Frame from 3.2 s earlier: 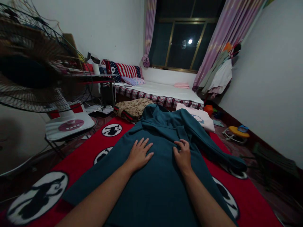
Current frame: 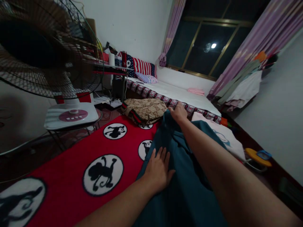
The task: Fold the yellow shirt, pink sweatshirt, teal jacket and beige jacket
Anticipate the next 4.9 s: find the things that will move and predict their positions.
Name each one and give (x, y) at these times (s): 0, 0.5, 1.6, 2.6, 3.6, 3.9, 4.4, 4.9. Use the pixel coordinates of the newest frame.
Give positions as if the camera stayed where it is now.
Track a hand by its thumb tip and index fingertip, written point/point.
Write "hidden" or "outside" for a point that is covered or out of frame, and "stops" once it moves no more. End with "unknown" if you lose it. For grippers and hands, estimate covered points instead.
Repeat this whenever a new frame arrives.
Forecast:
teal jacket: (180, 167) (181, 162) (180, 162) (183, 196) (192, 204) (190, 196) (192, 198) (187, 203)
left hand: (176, 170)/(171, 153) (176, 170)/(170, 153) (176, 169)/(170, 153) (171, 165)/(169, 153) (176, 175)/(174, 160) (176, 176)/(174, 160) (174, 173)/(172, 167) (163, 177)/(160, 159)
right hand: (170, 107)/(178, 105) (178, 117)/(177, 113) (169, 118)/(167, 116) outside outside (214, 176)/(222, 168) (256, 151)/(249, 160) (250, 158)/(244, 163)

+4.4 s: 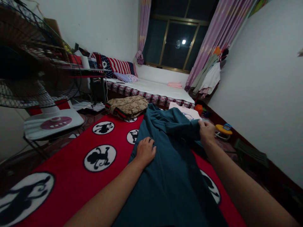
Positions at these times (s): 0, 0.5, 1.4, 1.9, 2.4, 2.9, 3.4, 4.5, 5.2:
teal jacket: (168, 158) (164, 159) (160, 154) (166, 150) (164, 146) (163, 147) (165, 153) (165, 153) (161, 156)
left hand: (155, 146)/(154, 143) (148, 151)/(145, 141) (143, 150)/(145, 150) (160, 143)/(162, 136) (158, 120)/(155, 116) (159, 122)/(157, 118) (156, 152)/(158, 143) (157, 151)/(159, 141) (147, 139)/(149, 131)
right hand: (200, 118)/(199, 125) (192, 121)/(192, 125) (157, 169)/(154, 168) (150, 179)/(147, 170) (146, 180)/(141, 164) (147, 182)/(142, 162) (152, 174)/(146, 167) (223, 128)/(216, 131) (197, 184)/(197, 167)

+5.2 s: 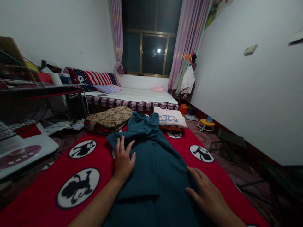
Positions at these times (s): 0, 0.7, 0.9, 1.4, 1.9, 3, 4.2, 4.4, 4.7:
teal jacket: (149, 165) (146, 165) (141, 157) (139, 160) (141, 152) (141, 153) (138, 170) (138, 175) (136, 189)
right hand: (188, 185)/(186, 167) (180, 185)/(175, 170) (151, 203)/(147, 181) (140, 192)/(140, 169) (159, 122)/(156, 118) (144, 124)/(140, 119) (157, 182)/(145, 177) (158, 183)/(147, 179) (162, 216)/(145, 209)

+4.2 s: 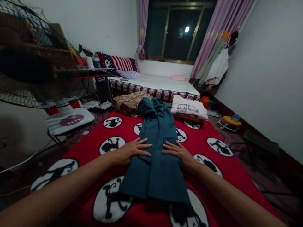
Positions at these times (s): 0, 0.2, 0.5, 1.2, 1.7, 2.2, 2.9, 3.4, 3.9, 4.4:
teal jacket: (156, 145) (157, 148) (156, 157) (151, 144) (154, 142) (158, 144) (160, 145) (160, 148) stops
left hand: (138, 161)/(152, 155) (141, 161)/(151, 158) (136, 183)/(148, 181) (137, 110)/(139, 103) (144, 103)/(141, 103) (151, 152)/(145, 159) (163, 153)/(161, 149) (155, 168)/(159, 160) (154, 164)/(154, 165) (157, 156)/(154, 158)
right hand: (172, 158)/(162, 152) (174, 157)/(164, 153) (175, 181)/(162, 172) (156, 129)/(159, 122) (159, 127)/(162, 121) (172, 122)/(170, 121) (168, 142)/(164, 138) (170, 167)/(164, 162) (168, 165)/(164, 160) (176, 164)/(174, 167)

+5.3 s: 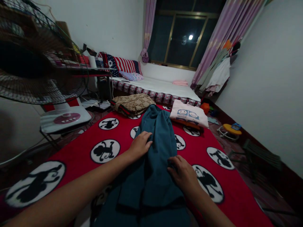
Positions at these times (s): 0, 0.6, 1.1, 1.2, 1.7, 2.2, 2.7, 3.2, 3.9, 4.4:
teal jacket: (155, 158) (155, 152) (155, 147) (155, 147) (155, 153) (152, 158) (152, 159) (154, 155) (152, 157) (152, 160)
left hand: (151, 141)/(153, 135) (152, 134)/(152, 135) (149, 132)/(151, 135) (147, 130)/(149, 132) (142, 127)/(145, 128) (144, 135)/(144, 130) (145, 141)/(147, 135) (159, 143)/(158, 134) (154, 147)/(155, 136) (122, 158)/(140, 157)
right hand: (171, 167)/(168, 162) (169, 157)/(170, 159) (162, 115)/(165, 112) (165, 115)/(166, 114) (161, 125)/(160, 116) (170, 193)/(161, 177) (168, 172)/(160, 172) (161, 142)/(159, 141) (161, 134)/(160, 128) (178, 184)/(166, 167)

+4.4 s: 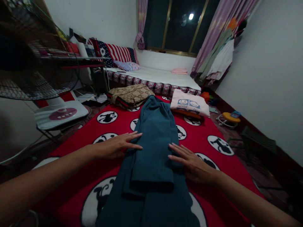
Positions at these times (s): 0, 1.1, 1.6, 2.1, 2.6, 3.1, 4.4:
teal jacket: (154, 151) (155, 128) (155, 139) (157, 141) (170, 144) (168, 145) (170, 143)
left hand: (123, 151)/(142, 149) (143, 125)/(141, 125) (138, 146)/(134, 139) unknown
right hand: (181, 172)/(168, 157) (171, 124)/(171, 126) (173, 137)/(173, 135) (167, 127)/(174, 117) (184, 128)/(185, 123) (155, 115)/(161, 116) (175, 124)/(177, 117)

